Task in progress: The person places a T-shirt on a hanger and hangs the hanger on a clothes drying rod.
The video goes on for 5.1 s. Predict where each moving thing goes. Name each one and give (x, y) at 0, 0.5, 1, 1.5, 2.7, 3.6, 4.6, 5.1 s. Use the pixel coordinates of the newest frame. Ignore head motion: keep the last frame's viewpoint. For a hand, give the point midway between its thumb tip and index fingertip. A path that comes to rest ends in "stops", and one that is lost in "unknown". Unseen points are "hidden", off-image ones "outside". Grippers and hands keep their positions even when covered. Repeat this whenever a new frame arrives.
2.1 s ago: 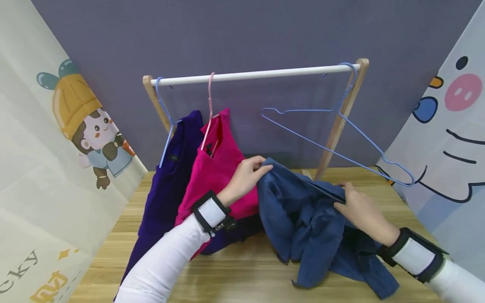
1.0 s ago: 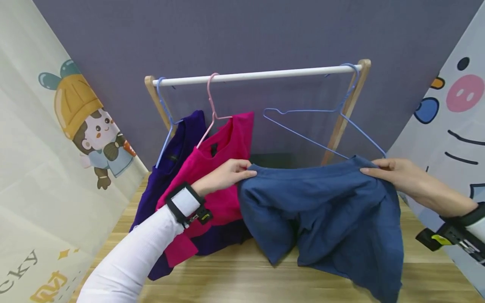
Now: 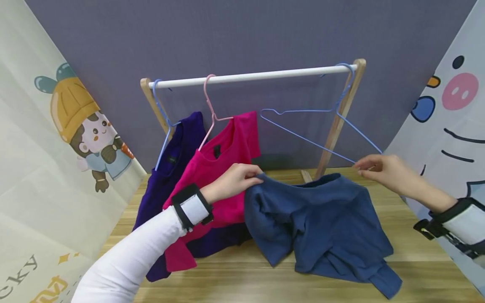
light blue wire hanger: (336, 116) (336, 116) (338, 116) (342, 104) (378, 147) (371, 152) (321, 168) (309, 168)
left hand: (267, 182) (271, 186) (271, 187) (269, 186) (266, 188) (268, 189) (277, 193) (280, 187)
right hand: (362, 169) (368, 135) (366, 130) (377, 118) (417, 152) (411, 157) (359, 172) (345, 172)

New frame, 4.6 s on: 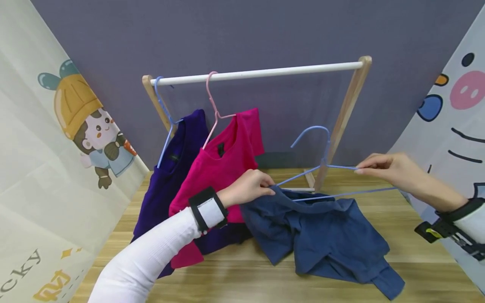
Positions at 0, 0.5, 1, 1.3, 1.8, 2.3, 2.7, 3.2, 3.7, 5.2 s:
slate blue T-shirt: (320, 233) (318, 231) (311, 232) (307, 232) (306, 231) (304, 231) (304, 231) (303, 231) (305, 226) (311, 231)
light blue wire hanger: (324, 167) (312, 167) (301, 164) (294, 164) (287, 161) (284, 161) (284, 163) (276, 162) (271, 165) (280, 174)
left hand: (279, 192) (282, 186) (282, 175) (282, 171) (279, 168) (275, 168) (275, 170) (269, 169) (262, 173) (270, 181)
right hand: (363, 172) (348, 172) (336, 170) (327, 171) (323, 163) (317, 203) (314, 204) (335, 207) (361, 198) (330, 188)

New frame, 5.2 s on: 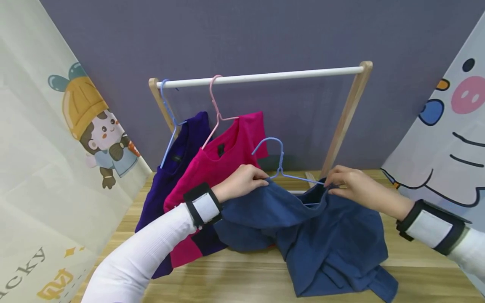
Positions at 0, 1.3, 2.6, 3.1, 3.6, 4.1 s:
slate blue T-shirt: (312, 232) (318, 231) (331, 237) (333, 211) (335, 188) (329, 191)
light blue wire hanger: (281, 175) (296, 171) (328, 161) (340, 126) (352, 92) (343, 103)
left hand: (272, 183) (272, 181) (282, 142) (275, 146) (270, 168) (268, 187)
right hand: (331, 190) (346, 192) (386, 253) unknown

